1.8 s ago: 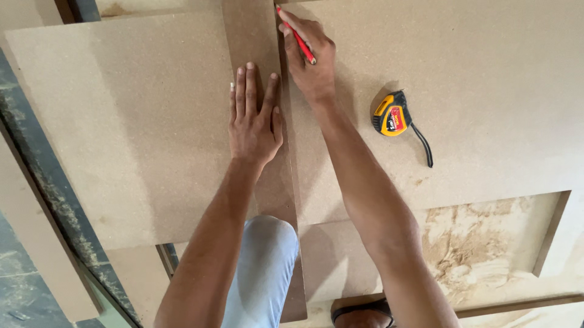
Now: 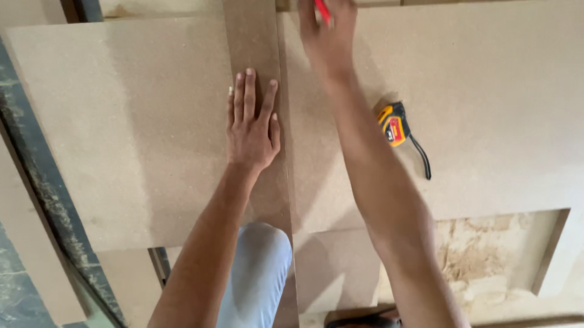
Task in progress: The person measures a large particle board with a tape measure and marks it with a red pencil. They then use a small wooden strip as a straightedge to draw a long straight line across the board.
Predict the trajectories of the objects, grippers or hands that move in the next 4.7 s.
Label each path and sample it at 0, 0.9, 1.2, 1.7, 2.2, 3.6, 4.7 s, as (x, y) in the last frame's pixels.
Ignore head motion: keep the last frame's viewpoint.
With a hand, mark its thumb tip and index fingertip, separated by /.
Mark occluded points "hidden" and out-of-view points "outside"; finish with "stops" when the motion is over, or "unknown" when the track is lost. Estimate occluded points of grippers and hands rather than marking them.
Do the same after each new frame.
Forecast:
red pencil: hidden (340, 198) (329, 200) (300, 247) (290, 249) (312, 233) (308, 228)
long brown wooden straightedge strip: (261, 123) (256, 166) (236, 218) (221, 252) (227, 277) stops
left hand: (272, 111)/(272, 77) (280, 111)/(255, 72) (265, 203)/(251, 176) (253, 230)/(243, 209) (244, 237)/(234, 215) (251, 220)/(247, 202) (248, 216)/(245, 195)

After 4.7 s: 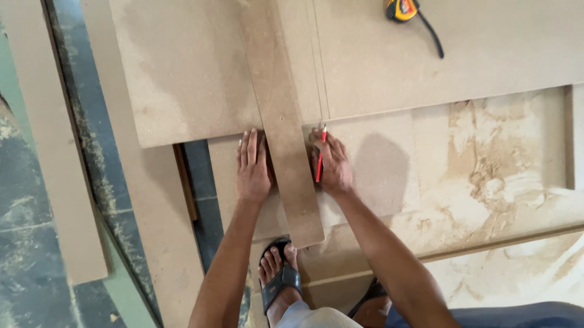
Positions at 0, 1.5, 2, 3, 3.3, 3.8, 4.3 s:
red pencil: (321, 154) (331, 139) (320, 139) (303, 220) (306, 220) (316, 171) (258, 118)
left hand: (265, 160)/(262, 134) (267, 153)/(281, 129) (268, 155)/(276, 126) (265, 155)/(272, 124) (264, 153)/(270, 121) (261, 146)/(266, 123) (232, 139)/(219, 120)
right hand: (316, 152)/(316, 139) (316, 137)/(325, 124) (312, 137)/(314, 117) (280, 219)/(277, 212) (275, 215)/(269, 220) (309, 144)/(306, 127) (252, 121)/(249, 90)

